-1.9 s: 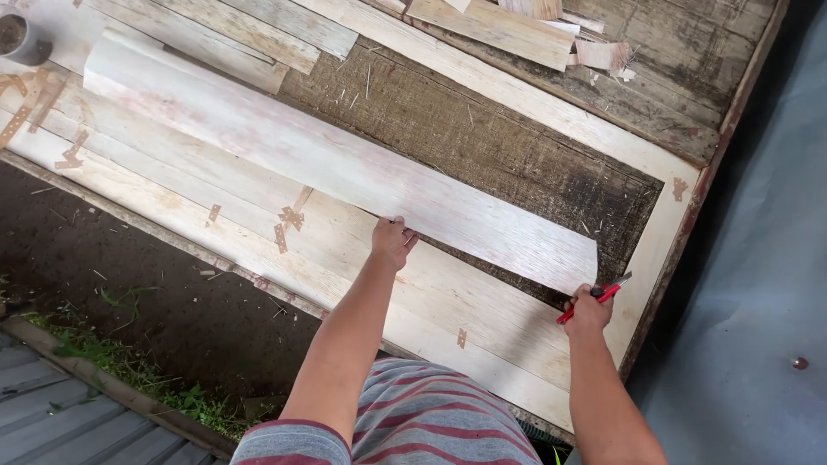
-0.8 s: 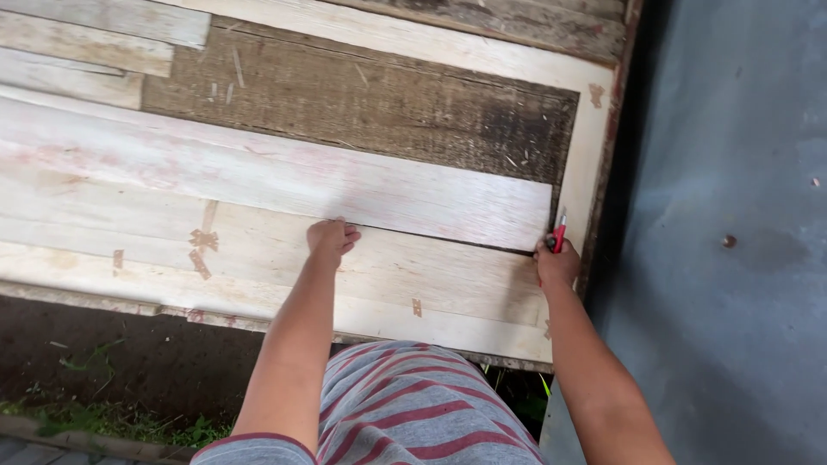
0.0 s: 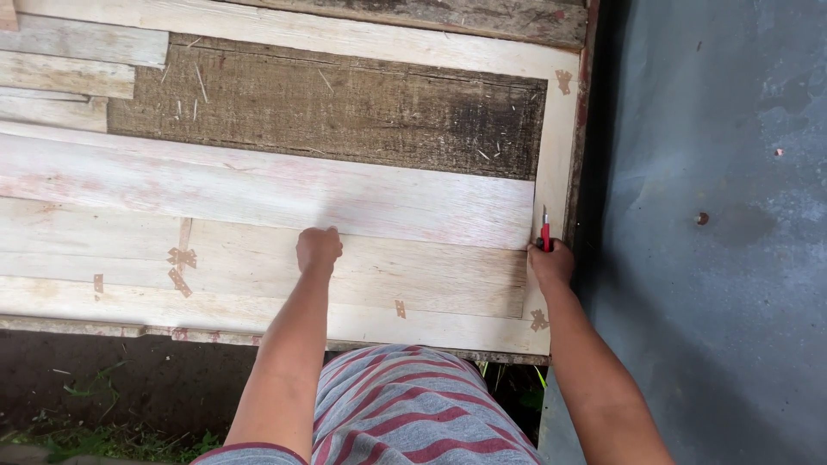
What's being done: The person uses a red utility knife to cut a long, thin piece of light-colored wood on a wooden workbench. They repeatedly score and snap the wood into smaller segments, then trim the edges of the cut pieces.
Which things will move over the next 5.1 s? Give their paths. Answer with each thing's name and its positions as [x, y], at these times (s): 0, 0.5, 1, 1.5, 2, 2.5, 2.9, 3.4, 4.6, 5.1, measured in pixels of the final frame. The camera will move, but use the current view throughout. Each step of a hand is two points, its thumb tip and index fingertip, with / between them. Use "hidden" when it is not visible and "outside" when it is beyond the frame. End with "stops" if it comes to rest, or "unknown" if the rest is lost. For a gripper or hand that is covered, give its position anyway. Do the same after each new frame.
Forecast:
long pale wood veneer strip: [233, 187] [251, 192] [259, 188] [267, 187] [278, 183] [265, 184] [250, 188] [240, 182] [243, 179] [248, 184]
left hand: [331, 230]/[336, 243] [444, 241]/[440, 199] [459, 247]/[461, 206] [458, 203]/[447, 175] [469, 197]/[456, 175] [460, 213]/[453, 190] [378, 241]/[360, 202] [371, 229]/[360, 194] [368, 243]/[352, 213] [370, 259]/[353, 224]

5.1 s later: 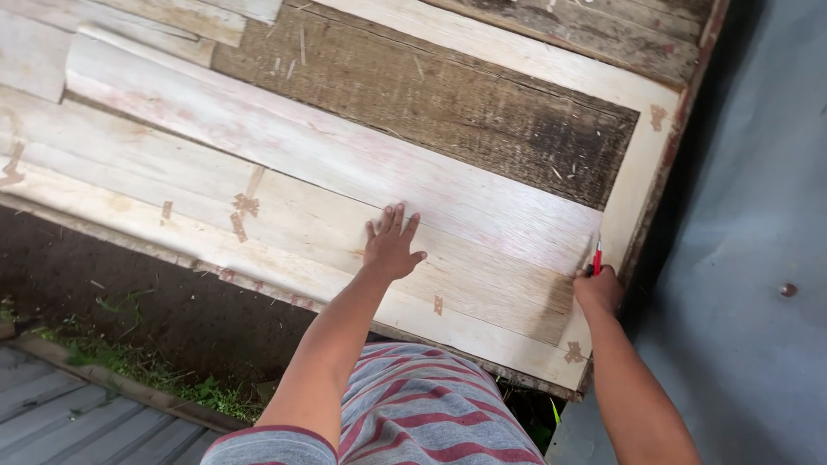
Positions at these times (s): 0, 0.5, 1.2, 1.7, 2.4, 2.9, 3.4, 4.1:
red utility knife: [596, 264] [505, 240] [368, 190] [369, 195] [373, 198] [375, 200] [404, 169] [419, 118]
long pale wood veneer strip: [329, 155] [321, 152] [302, 143] [314, 147] [309, 145] [308, 146] [306, 146] [287, 97]
left hand: [426, 254]/[417, 216] [341, 206]/[337, 178] [245, 150]/[245, 121] [248, 144]/[249, 124] [256, 127]/[257, 93] [258, 129]/[257, 94] [252, 109]/[253, 90] [211, 76]/[205, 66]
right hand: [580, 270]/[592, 272] [492, 241]/[507, 225] [357, 196]/[377, 174] [361, 201]/[380, 177] [365, 204]/[380, 178] [367, 206]/[383, 181] [388, 166]/[416, 150] [400, 118]/[408, 124]

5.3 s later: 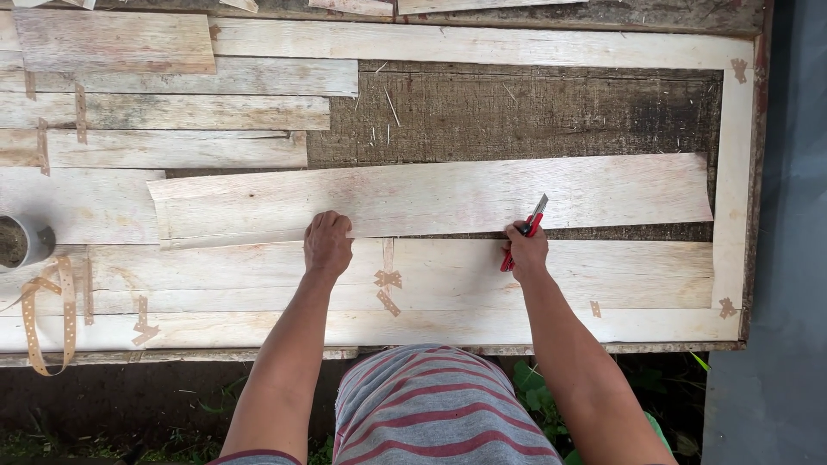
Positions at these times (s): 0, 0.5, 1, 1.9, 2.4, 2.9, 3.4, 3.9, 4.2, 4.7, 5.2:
red utility knife: [526, 232] [526, 232] [524, 243] [527, 233] [514, 189] [472, 200] [492, 154] [481, 185] [499, 217] [535, 243] [575, 244]
long pale wood veneer strip: [437, 199] [435, 198] [433, 199] [436, 191] [465, 115] [435, 0] outside [254, 51] [302, 178] [396, 199] [433, 202]
left hand: [348, 239]/[347, 232] [353, 239]/[350, 232] [360, 239]/[354, 228] [379, 230]/[382, 196] [410, 150]/[407, 146] [417, 4]/[407, 27] outside [389, 103]/[379, 101] [410, 192]/[401, 191] [338, 225]/[336, 226] [357, 232]/[368, 239]
right hand: [509, 227]/[515, 225] [508, 227]/[516, 224] [511, 226]/[519, 231] [517, 214]/[519, 222] [511, 165]/[510, 152] [464, 179]/[457, 168] [483, 131]/[482, 114] [468, 162]/[464, 160] [487, 195]/[493, 200] [529, 226]/[531, 231] [564, 229]/[566, 236]

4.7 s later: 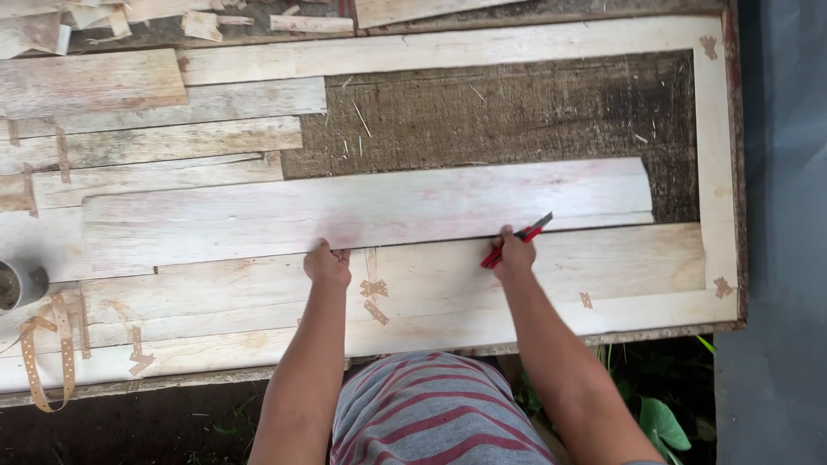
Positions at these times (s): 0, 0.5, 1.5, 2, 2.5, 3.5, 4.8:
red utility knife: [516, 242] [555, 239] [473, 217] [482, 216] [490, 216] [491, 218] [274, 227]
long pale wood veneer strip: [375, 211] [409, 210] [412, 211] [415, 210] [423, 210] [435, 211] [394, 211]
left hand: [322, 241]/[320, 241] [337, 246]/[349, 252] [369, 219]/[342, 181] [381, 211]/[349, 182] [388, 211]/[358, 182] [386, 229]/[359, 193] [221, 255]/[198, 223]
right hand: [508, 225]/[510, 230] [542, 225]/[545, 232] [464, 238]/[464, 188] [473, 236]/[474, 188] [484, 235]/[484, 188] [482, 237]/[483, 189] [269, 242]/[265, 196]

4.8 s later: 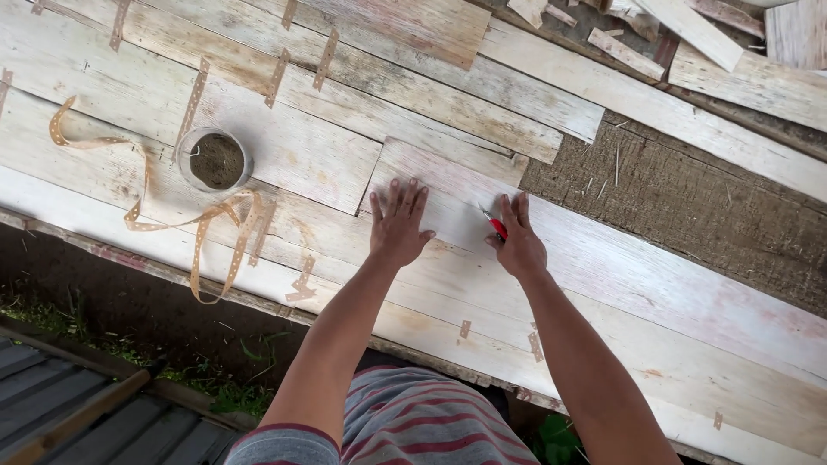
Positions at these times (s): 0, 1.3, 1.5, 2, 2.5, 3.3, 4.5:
red utility knife: [499, 229] [516, 224] [537, 215] [507, 222] stops
long pale wood veneer strip: [620, 269] [641, 274] stops
left hand: [435, 231]/[425, 189] [449, 234]/[483, 179] [439, 223]/[480, 179] [441, 217]/[490, 178] [440, 218]/[494, 181] [441, 214]/[495, 178] [447, 222]/[498, 182]
right hand: [486, 240]/[504, 196] [497, 226]/[527, 193] [523, 206]/[531, 209] [505, 208]/[507, 220] stops

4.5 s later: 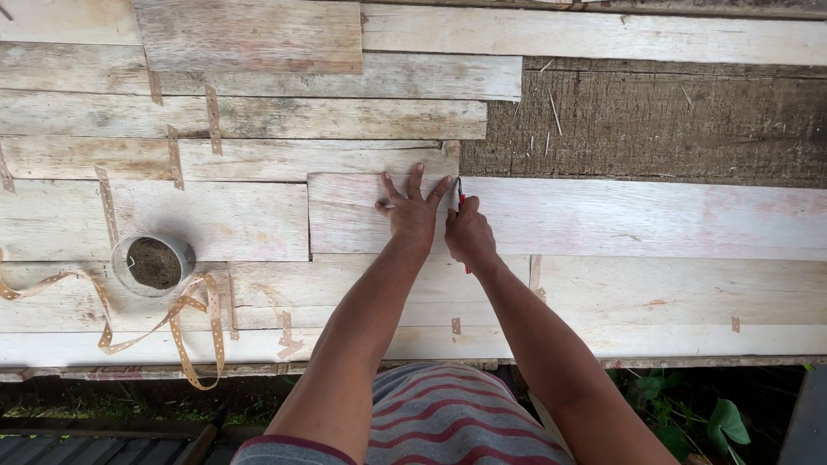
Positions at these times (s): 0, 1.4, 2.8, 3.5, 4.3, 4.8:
red utility knife: [463, 217] [468, 215] [464, 217] [469, 236] [486, 184] [489, 185]
left hand: [409, 235]/[445, 177] [408, 238]/[445, 178] [408, 238]/[443, 177] [409, 232]/[446, 177] [436, 197]/[430, 178] [437, 194]/[428, 183]
right hand: [452, 210]/[462, 214] [455, 207]/[464, 215] [452, 212]/[462, 217] [458, 227]/[464, 233] [477, 192]/[484, 178] [476, 193]/[486, 180]

